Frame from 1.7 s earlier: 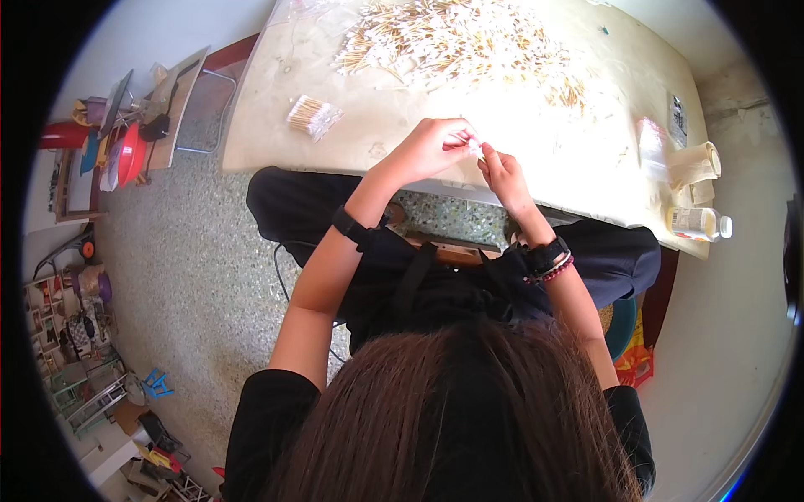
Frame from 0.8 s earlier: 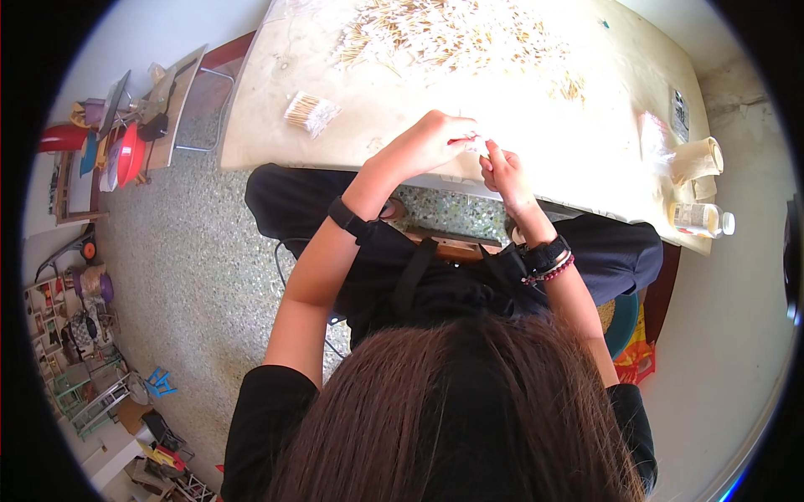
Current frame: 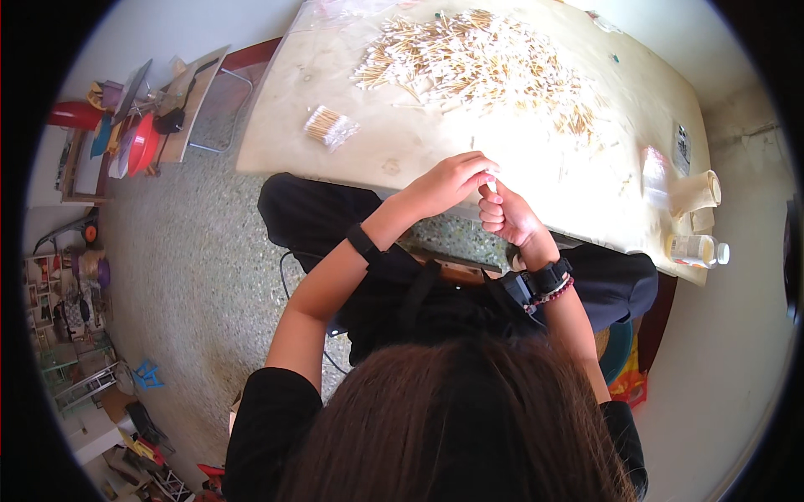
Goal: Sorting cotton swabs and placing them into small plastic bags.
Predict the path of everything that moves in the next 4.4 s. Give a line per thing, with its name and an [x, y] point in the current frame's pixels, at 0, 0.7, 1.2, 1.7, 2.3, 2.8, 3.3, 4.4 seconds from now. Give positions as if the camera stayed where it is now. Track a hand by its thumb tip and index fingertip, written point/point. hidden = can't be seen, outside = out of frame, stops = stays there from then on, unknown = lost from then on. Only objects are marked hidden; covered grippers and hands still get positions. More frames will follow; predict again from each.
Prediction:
small clear plastic bag of cotton swabs: [329, 125] [329, 125] [329, 125] [329, 125] [329, 125] [329, 124] [421, 134] [469, 169]
small bunch of cotton swabs: [491, 186] [487, 199] [483, 192] [475, 194] [484, 196] [474, 207] [488, 178] [489, 179]
left hand: [487, 179]/[495, 173] [490, 182]/[481, 181] [480, 172]/[470, 187] unknown
right hand: [490, 175]/[499, 199] [483, 182]/[496, 208] [485, 171]/[486, 207] [479, 177]/[487, 214] [489, 178]/[491, 214] [477, 191]/[483, 226] [492, 165]/[493, 200] [494, 167]/[491, 195]

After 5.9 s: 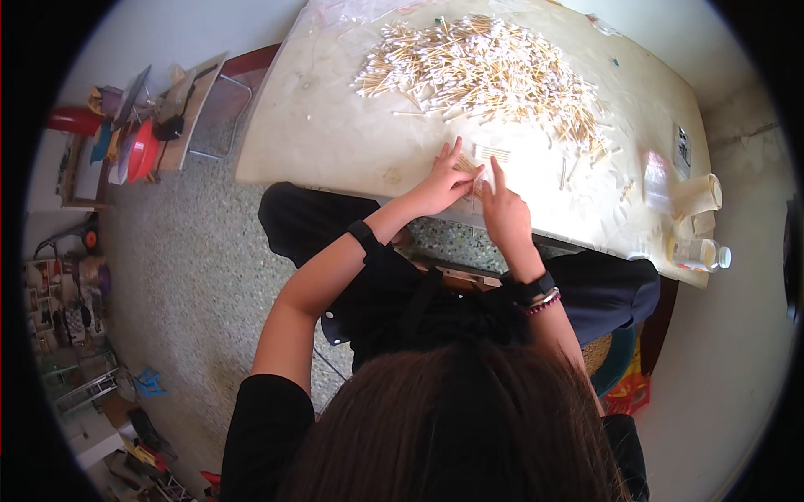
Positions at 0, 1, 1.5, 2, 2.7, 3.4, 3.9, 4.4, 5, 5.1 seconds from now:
left hand: [470, 188]/[481, 177] [474, 185]/[454, 129] [458, 177]/[450, 131] [454, 169]/[456, 130] [450, 176]/[452, 171] [451, 176]/[456, 167] [451, 171]/[460, 158] [461, 183]/[477, 168] stops
right hand: [484, 188]/[498, 162] [480, 191]/[489, 196] [484, 196]/[491, 192] [486, 194]/[492, 190] [487, 196]/[491, 195] [485, 194]/[490, 194] [495, 191]/[498, 193] [485, 195]/[487, 185] [486, 202]/[488, 192] [486, 203]/[488, 193]

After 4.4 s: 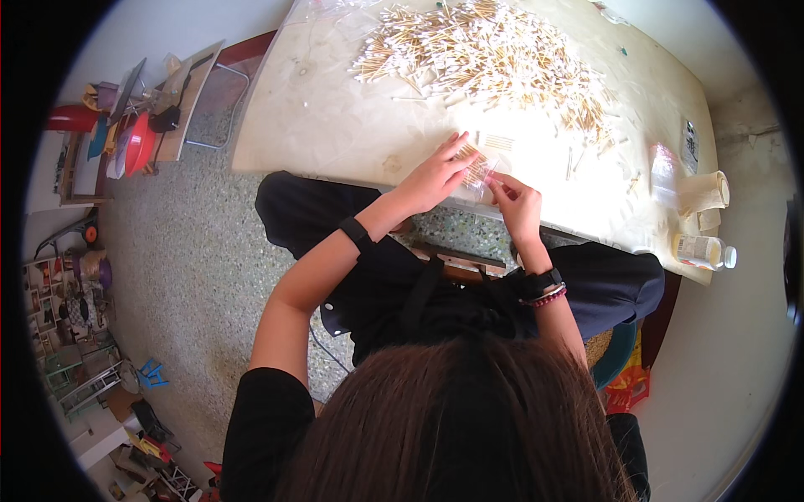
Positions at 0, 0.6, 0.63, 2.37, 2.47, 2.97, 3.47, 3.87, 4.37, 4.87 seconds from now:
small clear plastic bag of cotton swabs: [476, 168] [477, 171] [477, 173] [470, 162] [465, 160] [385, 119] stops
handful of cotton swabs: hidden hidden hidden hidden hidden hidden hidden hidden [484, 39] [506, 146]
left hand: [463, 171]/[479, 156] [462, 174]/[479, 156] [462, 174]/[479, 157] [485, 180]/[498, 152] [486, 182]/[498, 157] [411, 91]/[422, 58] [482, 18]/[495, 5] [470, 12]/[478, 10] [484, 23]/[491, 26] [514, 141]/[517, 128]
right hand: [487, 184]/[490, 174] [488, 192]/[491, 181] [489, 193]/[491, 182] [513, 184]/[508, 181] [515, 185]/[510, 182] [510, 180]/[505, 177] [506, 184]/[502, 179] [509, 180]/[504, 177] [519, 174]/[514, 168] [542, 143]/[521, 126]

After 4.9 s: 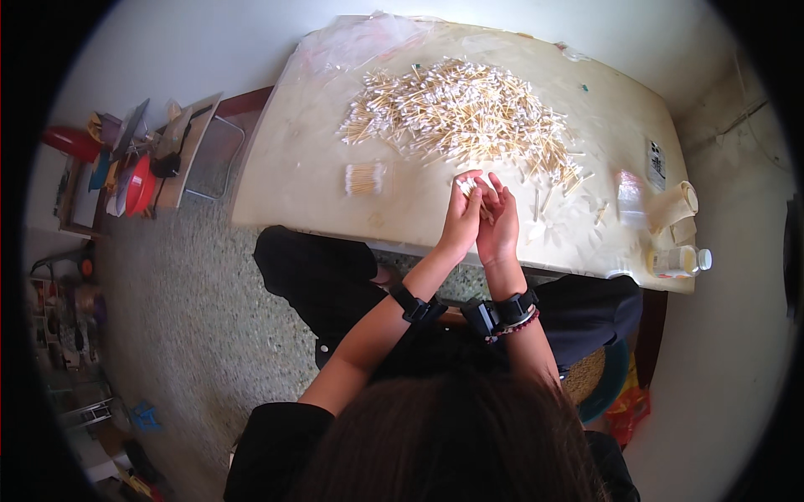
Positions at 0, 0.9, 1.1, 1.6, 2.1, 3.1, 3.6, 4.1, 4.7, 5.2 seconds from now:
handful of cotton swabs: [475, 196] [486, 214] [483, 212] [478, 213] [488, 212] [475, 223] [488, 219] [477, 218] [482, 222] [481, 227]
left hand: [481, 190]/[483, 178] [444, 175]/[447, 168] [433, 163]/[443, 157] [446, 170]/[459, 160] [448, 170]/[462, 161] [449, 182]/[455, 170] [454, 196]/[459, 176] [475, 247]/[470, 213] [483, 239]/[474, 203] [477, 247]/[472, 211]
right hand: [507, 189]/[487, 176] [497, 203]/[490, 212] [491, 206]/[496, 194] [482, 209]/[490, 187] [491, 210]/[496, 189] [477, 226]/[491, 199] [496, 219]/[511, 195] [483, 211]/[487, 179] [496, 244]/[494, 215] [488, 251]/[491, 223]

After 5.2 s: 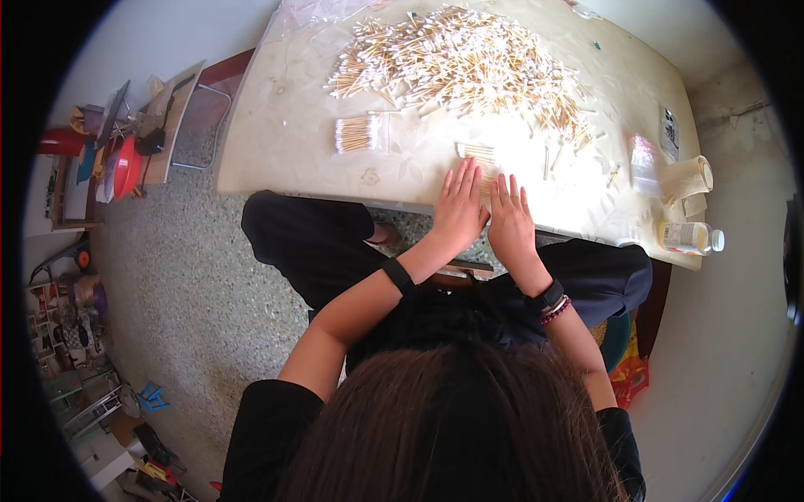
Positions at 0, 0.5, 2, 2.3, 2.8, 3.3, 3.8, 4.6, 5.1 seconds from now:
handful of cotton swabs: [486, 184] [479, 183] [479, 164] stops
left hand: [482, 205]/[477, 167] [454, 171]/[432, 138] [454, 142]/[441, 124] [440, 128]/[431, 112] [452, 134]/[444, 117] [478, 198]/[476, 161] stops
right hand: [494, 211]/[497, 181] [521, 187]/[534, 164] [509, 151]/[522, 132] [509, 148]/[522, 130] [505, 154]/[516, 130] [485, 198]/[491, 168] [486, 197]/[491, 165] [485, 195]/[489, 161] [480, 178]/[487, 150]

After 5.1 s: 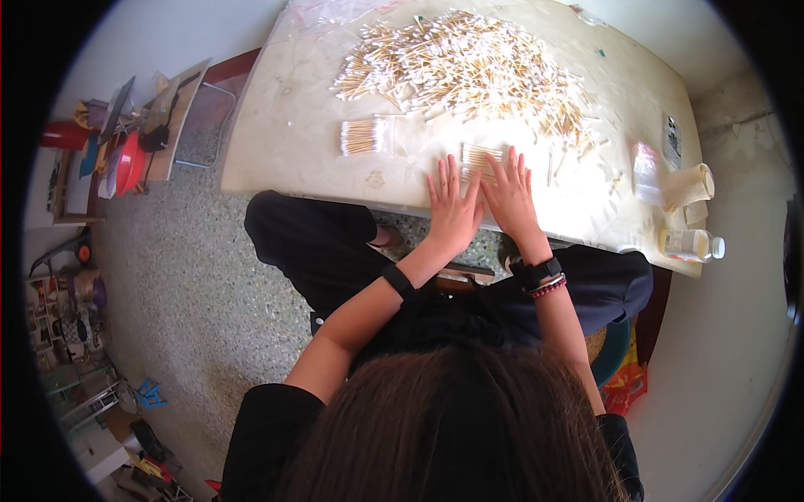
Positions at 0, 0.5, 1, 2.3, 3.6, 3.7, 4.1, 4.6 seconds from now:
left hand: [478, 205]/[478, 169] [467, 187]/[468, 153] [453, 154]/[439, 133] [481, 207]/[479, 173] [451, 152]/[440, 134] [443, 151]/[430, 132] [453, 152]/[445, 132] [476, 177]/[476, 149]
right hand: [483, 183]/[490, 155] [488, 179]/[494, 157] [508, 170]/[519, 163] [489, 209]/[497, 179] [516, 167]/[534, 151] [527, 167]/[543, 151] [514, 167]/[528, 148] [499, 176]/[498, 151]

